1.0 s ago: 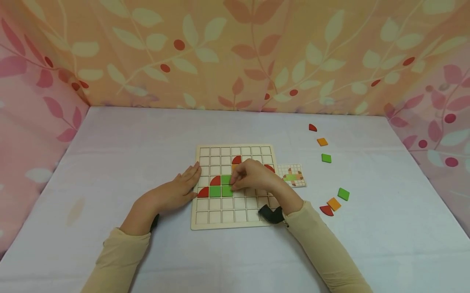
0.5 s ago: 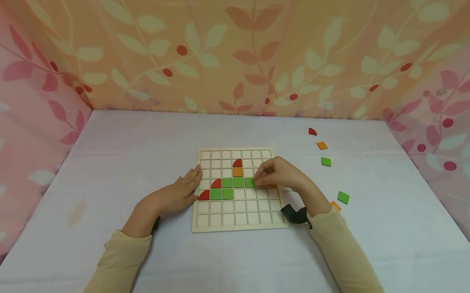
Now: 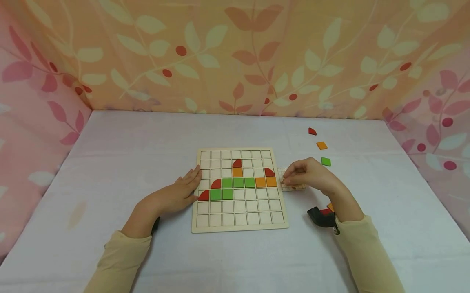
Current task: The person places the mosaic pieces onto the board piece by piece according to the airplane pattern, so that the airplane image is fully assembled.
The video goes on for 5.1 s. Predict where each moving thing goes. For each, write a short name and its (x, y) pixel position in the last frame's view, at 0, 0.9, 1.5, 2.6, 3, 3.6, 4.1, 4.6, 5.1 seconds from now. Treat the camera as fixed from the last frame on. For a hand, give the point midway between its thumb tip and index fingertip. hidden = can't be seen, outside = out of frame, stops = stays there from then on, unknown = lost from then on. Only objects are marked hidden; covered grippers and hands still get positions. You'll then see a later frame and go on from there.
green square tile: (343, 197) (343, 197) (343, 197) (339, 197) (337, 197) (333, 194) (325, 190) (314, 185) (295, 183)
right hand: (284, 181) (324, 188) (348, 192) (339, 199) (338, 197) (334, 195) (327, 189) (316, 185) (296, 184)

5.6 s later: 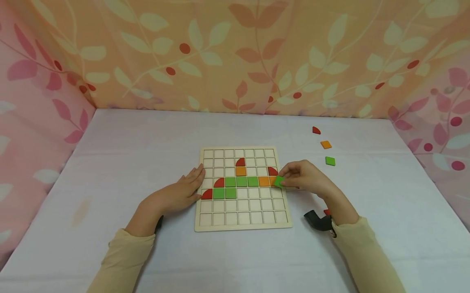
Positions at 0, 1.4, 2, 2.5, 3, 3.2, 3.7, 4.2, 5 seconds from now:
green square tile: (279, 181) (243, 187) (244, 190) stops
right hand: (280, 182) (242, 186) (244, 191) (244, 191) (243, 191) (243, 191) (249, 188) (276, 184) (326, 186)

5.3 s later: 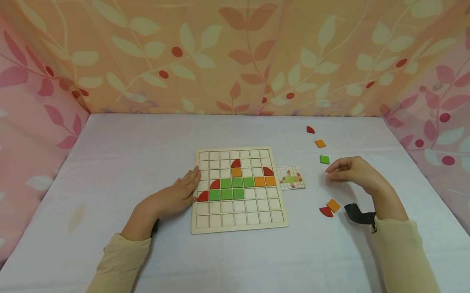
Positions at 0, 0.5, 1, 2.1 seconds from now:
right hand: (328, 175) (330, 161) (327, 160) (323, 159)

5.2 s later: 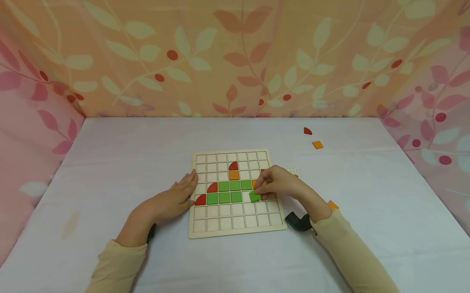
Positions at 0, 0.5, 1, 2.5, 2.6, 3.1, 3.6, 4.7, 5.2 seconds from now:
orange square tile: (318, 145) (318, 145) (318, 145) (318, 145) (318, 145) (318, 145) (316, 144) (314, 149) (312, 155)
right hand: (256, 193) (254, 194) (253, 194) (315, 152) (317, 150) (323, 145) (318, 146) (313, 150) (311, 153)

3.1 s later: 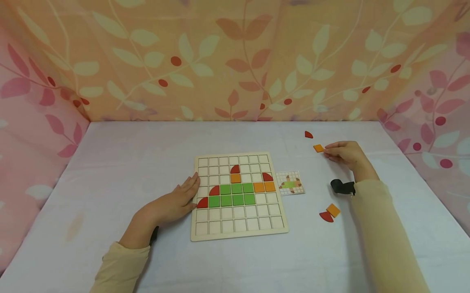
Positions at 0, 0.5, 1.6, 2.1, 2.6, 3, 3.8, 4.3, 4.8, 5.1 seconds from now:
orange square tile: (318, 148) (317, 148) (314, 153) (313, 158) (305, 165) (294, 170) (271, 187) (266, 196) stops
right hand: (324, 148) (319, 150) (314, 154) (312, 157) (305, 165) (295, 170) (273, 186) (268, 195) stops

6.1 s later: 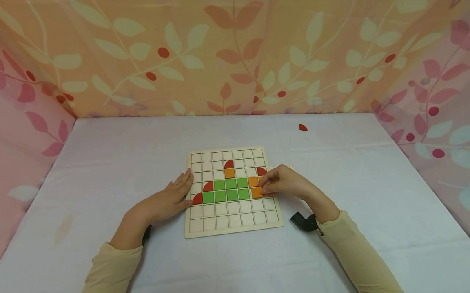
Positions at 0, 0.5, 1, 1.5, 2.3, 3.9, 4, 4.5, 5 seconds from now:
right hand: (259, 192) (259, 192) (258, 192) (271, 183) (322, 192) (322, 214) (322, 214) (323, 215) (320, 211)

